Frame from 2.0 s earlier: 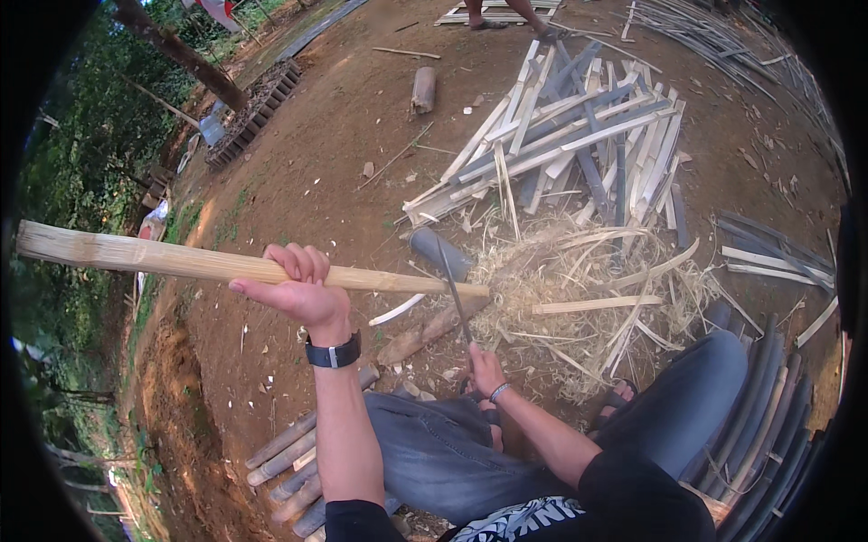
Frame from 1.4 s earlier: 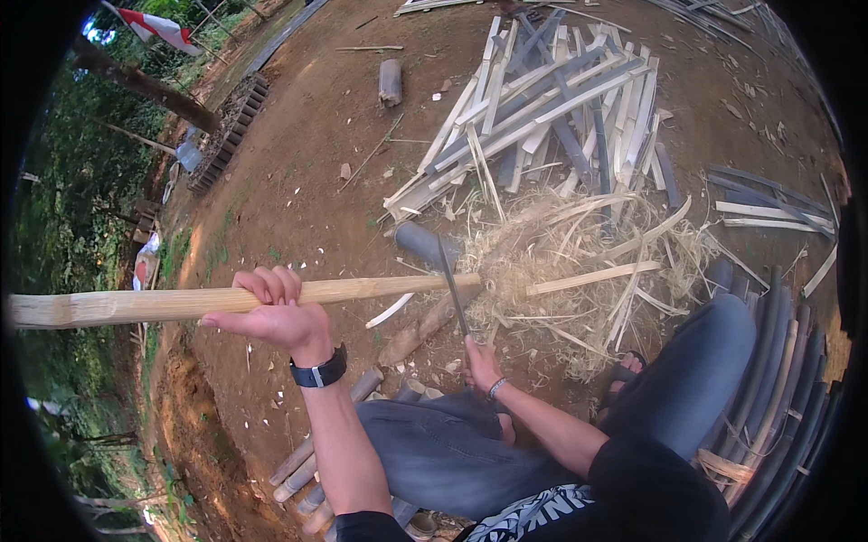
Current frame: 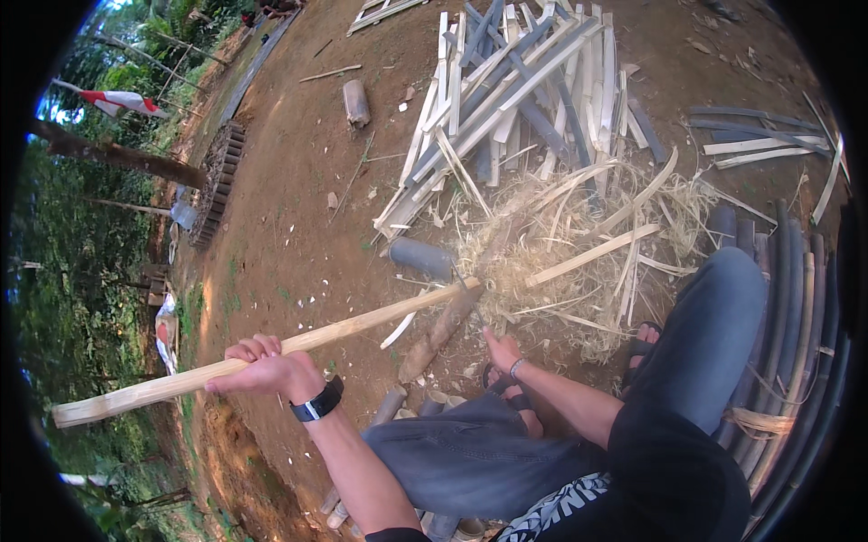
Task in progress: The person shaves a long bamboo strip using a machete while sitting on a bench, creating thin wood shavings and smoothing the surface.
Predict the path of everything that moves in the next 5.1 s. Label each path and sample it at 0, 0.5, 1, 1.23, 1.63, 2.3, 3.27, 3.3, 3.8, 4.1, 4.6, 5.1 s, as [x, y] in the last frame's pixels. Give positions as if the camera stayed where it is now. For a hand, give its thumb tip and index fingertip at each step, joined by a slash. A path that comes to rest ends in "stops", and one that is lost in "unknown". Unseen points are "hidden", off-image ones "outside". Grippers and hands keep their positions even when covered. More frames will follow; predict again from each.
long bamboo strip: [271, 351] [277, 353] [277, 352] [275, 355] [263, 362] [249, 368] [223, 369] [224, 371] [248, 368] [265, 358] [278, 367] [261, 384]
machete: [469, 298] [447, 302] [487, 302] [485, 305] [359, 325] [448, 306] [423, 298] [408, 298] [418, 299] [428, 295] [426, 299] [417, 313]
left hand: [204, 393]/[244, 364] [207, 396]/[248, 367] [206, 399]/[247, 369] [208, 400]/[247, 371] [210, 398]/[251, 370] [210, 397]/[250, 368] [217, 388]/[262, 365] [218, 388]/[263, 366] [208, 402]/[260, 374] [204, 399]/[257, 371] [214, 415]/[268, 385] [227, 424]/[284, 383]
right hand: [484, 327]/[494, 359] [470, 340]/[482, 369] [498, 330]/[511, 360] [493, 338]/[504, 369] [417, 366]/[441, 398] [464, 342]/[469, 374] [452, 334]/[460, 365] [445, 337]/[455, 369] [453, 345]/[469, 372] [458, 336]/[472, 371] [460, 338]/[477, 369] [449, 357]/[465, 386]

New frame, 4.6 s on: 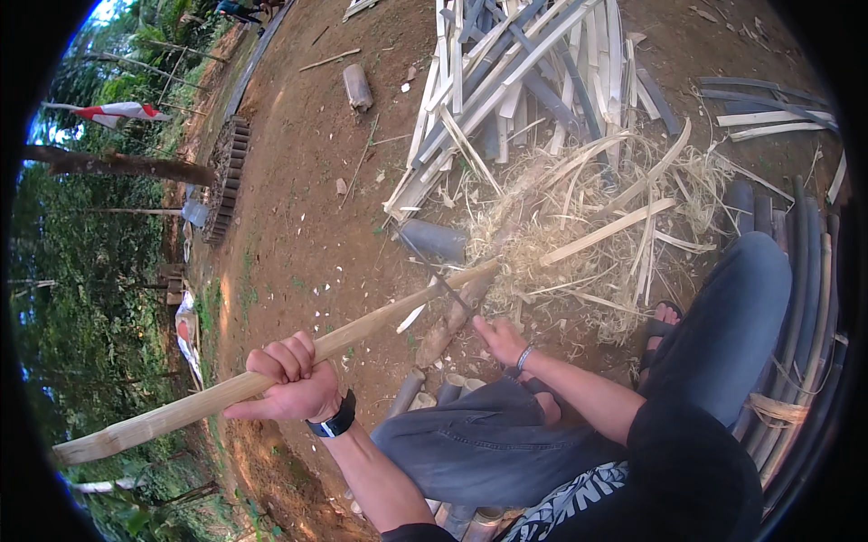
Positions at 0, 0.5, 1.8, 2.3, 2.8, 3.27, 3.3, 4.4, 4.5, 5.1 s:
long bamboo strip: [285, 363] [266, 384] [230, 351] [267, 354] [294, 347] [300, 355] [301, 353] [303, 343] stops
machete: [441, 279] [431, 294] [456, 280] [435, 285] [471, 280] [456, 282] [471, 277] [489, 274] [473, 268] [478, 277]
left hand: [223, 417]/[276, 382] [234, 427]/[290, 382] [220, 371]/[275, 335] [217, 389]/[265, 359] [218, 398]/[262, 369] [223, 410]/[263, 382] [223, 409]/[263, 382] [215, 401]/[261, 373] [215, 400]/[261, 372] unknown
right hand: [476, 318]/[494, 350] [464, 340]/[482, 369] [475, 318]/[482, 355] [463, 335]/[482, 365] [491, 319]/[513, 344] [481, 319]/[500, 346] [488, 313]/[506, 342] [502, 304]/[513, 336] [486, 309]/[497, 343] [493, 311]/[504, 342]

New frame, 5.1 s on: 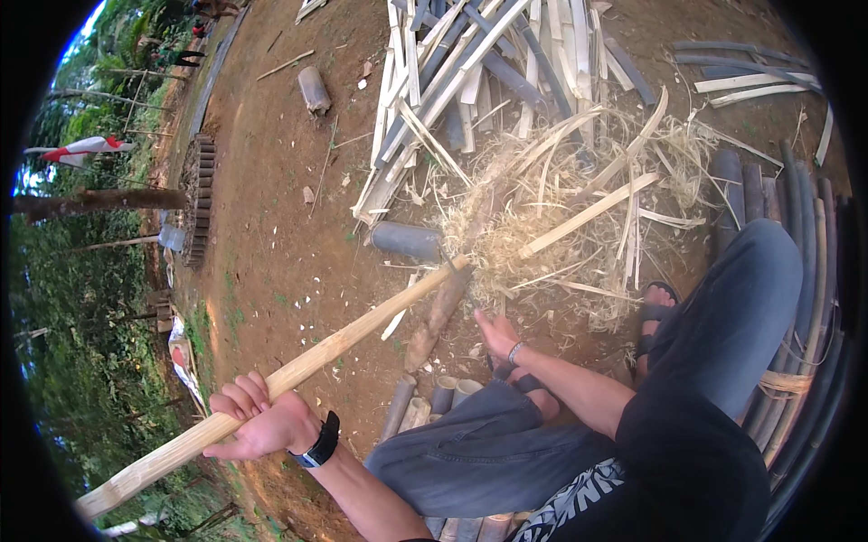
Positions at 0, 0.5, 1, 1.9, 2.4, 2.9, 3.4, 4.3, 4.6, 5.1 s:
long bamboo strip: [277, 379] [277, 377] [272, 382] [258, 423] [204, 440] [237, 454] [259, 450] [274, 456] [277, 441] [276, 427]
machete: [457, 276] [482, 276] [429, 289] [401, 311] [387, 299] [405, 296] [383, 312] [469, 273] [413, 297] [421, 311]
right hand: [476, 311]/[492, 341] [493, 307]/[508, 338] [452, 331]/[475, 361] [451, 350]/[485, 365] [437, 350]/[474, 370] [451, 351]/[475, 383] [446, 356]/[473, 390] [486, 311]/[503, 345] [462, 343]/[484, 375] [458, 352]/[484, 375]

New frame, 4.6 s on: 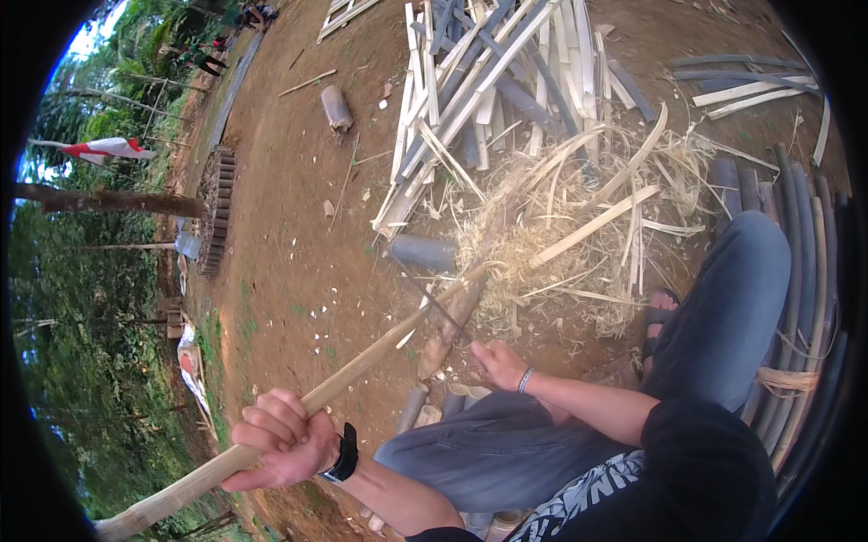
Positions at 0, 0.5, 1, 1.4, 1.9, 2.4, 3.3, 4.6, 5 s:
long bamboo strip: [301, 409] [300, 398] [295, 400] [299, 396] [310, 389] [310, 392] [322, 392] [326, 398] [335, 401]
machete: [431, 298] [437, 312] [429, 305] [440, 297] [483, 278] [431, 302] [479, 276] stops
left hand: [223, 487]/[275, 451] [216, 476]/[264, 444] [216, 474]/[264, 441] [215, 472]/[263, 438] [211, 470]/[265, 439] [211, 468]/[263, 438] [229, 494]/[273, 445] [239, 502]/[279, 456] [249, 509]/[288, 463]
right hand: [475, 341]/[495, 373] [471, 351]/[496, 375] [473, 343]/[493, 370] [473, 342]/[500, 366] [500, 313]/[512, 347] [472, 342]/[500, 364] [498, 312]/[508, 343] [493, 321]/[503, 354] [500, 312]/[515, 347]

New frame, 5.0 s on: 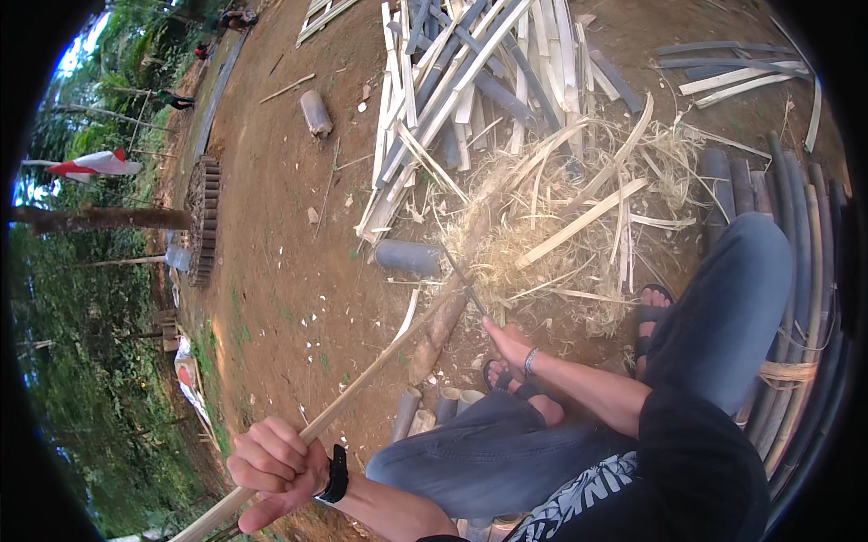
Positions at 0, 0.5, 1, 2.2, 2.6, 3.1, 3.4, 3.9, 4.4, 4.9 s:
long bamboo strip: [319, 424] [319, 422] [311, 424] [326, 405] [329, 400] [322, 409] [246, 461] [210, 424] [224, 441] [262, 435]
machete: [465, 283] [410, 302] [451, 291] [468, 283] [469, 285] [492, 286] [489, 286] [382, 165] [449, 58] [417, 280]
left hand: [244, 532]/[278, 486] [237, 525]/[276, 485] [231, 518]/[272, 478] [236, 519]/[271, 476] [235, 517]/[266, 475] [241, 512]/[273, 476] [231, 485]/[271, 461] [202, 421]/[234, 400] [204, 459]/[239, 428] [242, 459]/[262, 429]
right hand: [488, 317]/[505, 351] [448, 350]/[472, 384] [476, 334]/[492, 365] [488, 320]/[508, 346] [486, 331]/[509, 346] [510, 336]/[522, 340] [507, 328]/[514, 333] [477, 225]/[488, 216] [507, 168]/[527, 178] [486, 325]/[520, 345]

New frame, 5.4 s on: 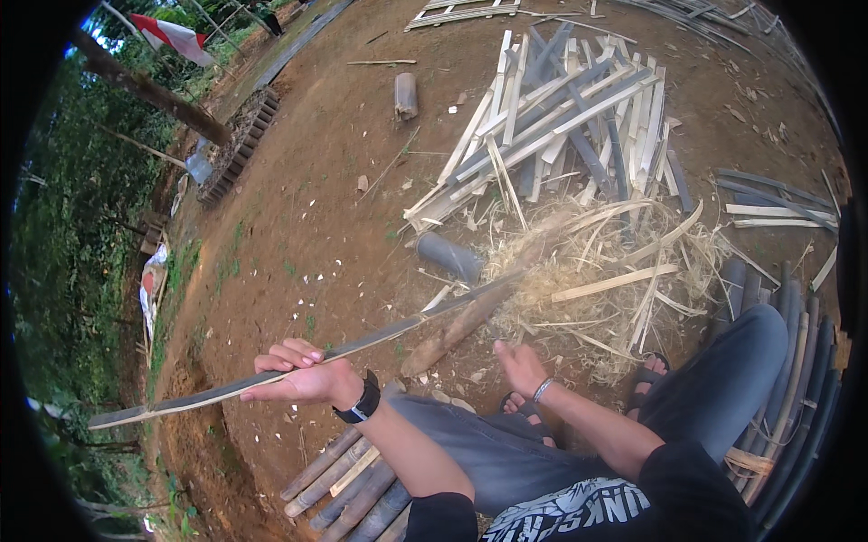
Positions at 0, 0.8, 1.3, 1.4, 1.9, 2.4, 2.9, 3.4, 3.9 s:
long bamboo strip: [312, 360] [343, 335] [445, 300] [439, 303] [361, 331] [367, 333] [396, 321] [414, 313] [418, 314]
machete: [481, 309] [454, 299] [451, 291] [435, 300] [521, 271] [487, 291] [488, 299] [522, 275] [519, 283]
left hand: [243, 399]/[286, 371] [231, 379]/[277, 359] [225, 372]/[273, 345] [225, 371]/[274, 346] [236, 385]/[288, 355] [234, 387]/[289, 350] [234, 392]/[290, 351] [236, 393]/[300, 355] [229, 397]/[285, 360]
right hand: [499, 343]/[512, 375] [479, 354]/[497, 382] [485, 342]/[504, 375] [483, 351]/[504, 379] [526, 330]/[529, 366] [511, 335]/[519, 370] [517, 332]/[524, 368] [528, 320]/[531, 355] [524, 324]/[525, 356]

